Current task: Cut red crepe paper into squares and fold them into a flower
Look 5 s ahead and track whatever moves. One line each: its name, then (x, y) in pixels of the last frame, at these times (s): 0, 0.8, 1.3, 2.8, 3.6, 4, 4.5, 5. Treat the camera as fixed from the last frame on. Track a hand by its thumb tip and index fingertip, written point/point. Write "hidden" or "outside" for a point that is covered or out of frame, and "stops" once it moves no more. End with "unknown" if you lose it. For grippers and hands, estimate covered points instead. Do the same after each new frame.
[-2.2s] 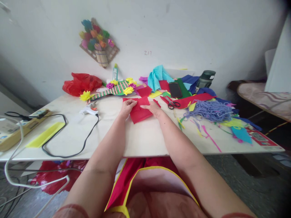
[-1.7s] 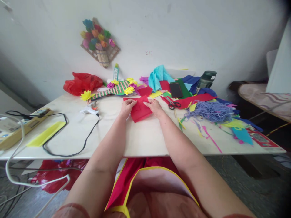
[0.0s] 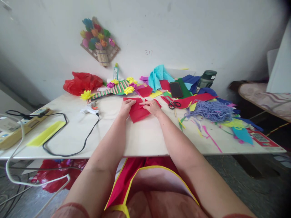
left hand: (136, 102)/(135, 103) (139, 102)/(136, 104) (141, 103)/(139, 104) (140, 102)/(137, 105) (140, 101)/(137, 105) (141, 101)/(136, 106) (140, 101)/(135, 106) (133, 96)/(130, 103)
right hand: (144, 107)/(138, 105) (142, 104)/(140, 103) (140, 105)/(146, 107) (140, 105)/(142, 108) (141, 105)/(144, 108) (141, 106)/(144, 107) (142, 104)/(144, 106) (144, 99)/(142, 105)

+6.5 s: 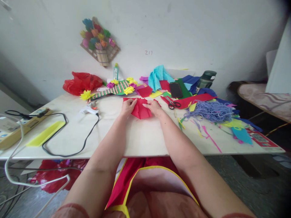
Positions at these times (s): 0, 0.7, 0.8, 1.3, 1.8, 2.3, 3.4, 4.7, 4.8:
left hand: (137, 100)/(134, 106) (137, 101)/(136, 105) (136, 101)/(136, 105) (136, 101)/(135, 104) (137, 100)/(135, 104) (138, 101)/(135, 106) (140, 102)/(138, 106) stops

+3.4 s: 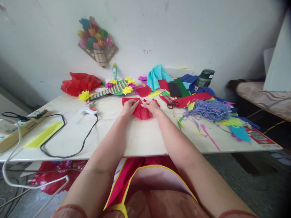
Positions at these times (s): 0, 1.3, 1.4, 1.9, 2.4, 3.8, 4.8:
left hand: (139, 102)/(136, 106) (140, 103)/(133, 108) (141, 102)/(133, 108) (138, 104)/(133, 108) (137, 109)/(134, 108) (138, 110)/(138, 109) (140, 111)/(140, 110)

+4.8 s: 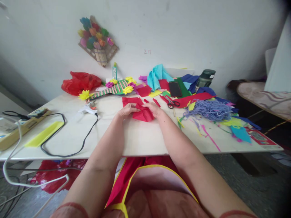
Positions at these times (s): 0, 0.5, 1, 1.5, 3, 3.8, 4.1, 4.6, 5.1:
folded red crepe paper square: (143, 114) (143, 114) (143, 114) (142, 114) (142, 113) (141, 111) (141, 112) (141, 112) (138, 104)
left hand: (140, 111)/(140, 110) (140, 110)/(139, 110) (140, 112)/(140, 110) (136, 107)/(135, 108) (140, 104)/(136, 108) (139, 102)/(134, 105) (140, 104)/(134, 107) (140, 103)/(135, 108) (133, 96)/(131, 102)
right hand: (142, 106)/(141, 106) (142, 106)/(141, 105) (141, 106)/(142, 107) (140, 105)/(142, 106) (140, 104)/(143, 108) (142, 103)/(147, 107) (141, 103)/(147, 107) (141, 103)/(146, 107) (142, 98)/(142, 103)

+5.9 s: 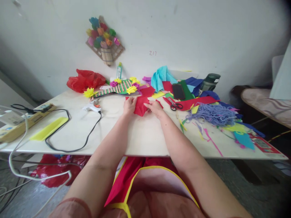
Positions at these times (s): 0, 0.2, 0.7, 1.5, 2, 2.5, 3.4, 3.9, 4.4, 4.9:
right hand: (143, 104)/(145, 106) (144, 103)/(146, 105) (145, 102)/(147, 105) (145, 103)/(143, 101) stops

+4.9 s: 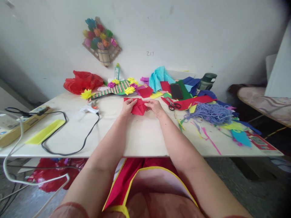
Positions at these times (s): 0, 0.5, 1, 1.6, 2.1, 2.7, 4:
folded red crepe paper square: (139, 108) (139, 108) (140, 108) (139, 109) (140, 110) (140, 111) (141, 114)
right hand: (144, 104)/(143, 101) (146, 105)/(142, 101) (146, 99)/(145, 105) (143, 103)/(145, 107) (143, 104)/(145, 108) stops

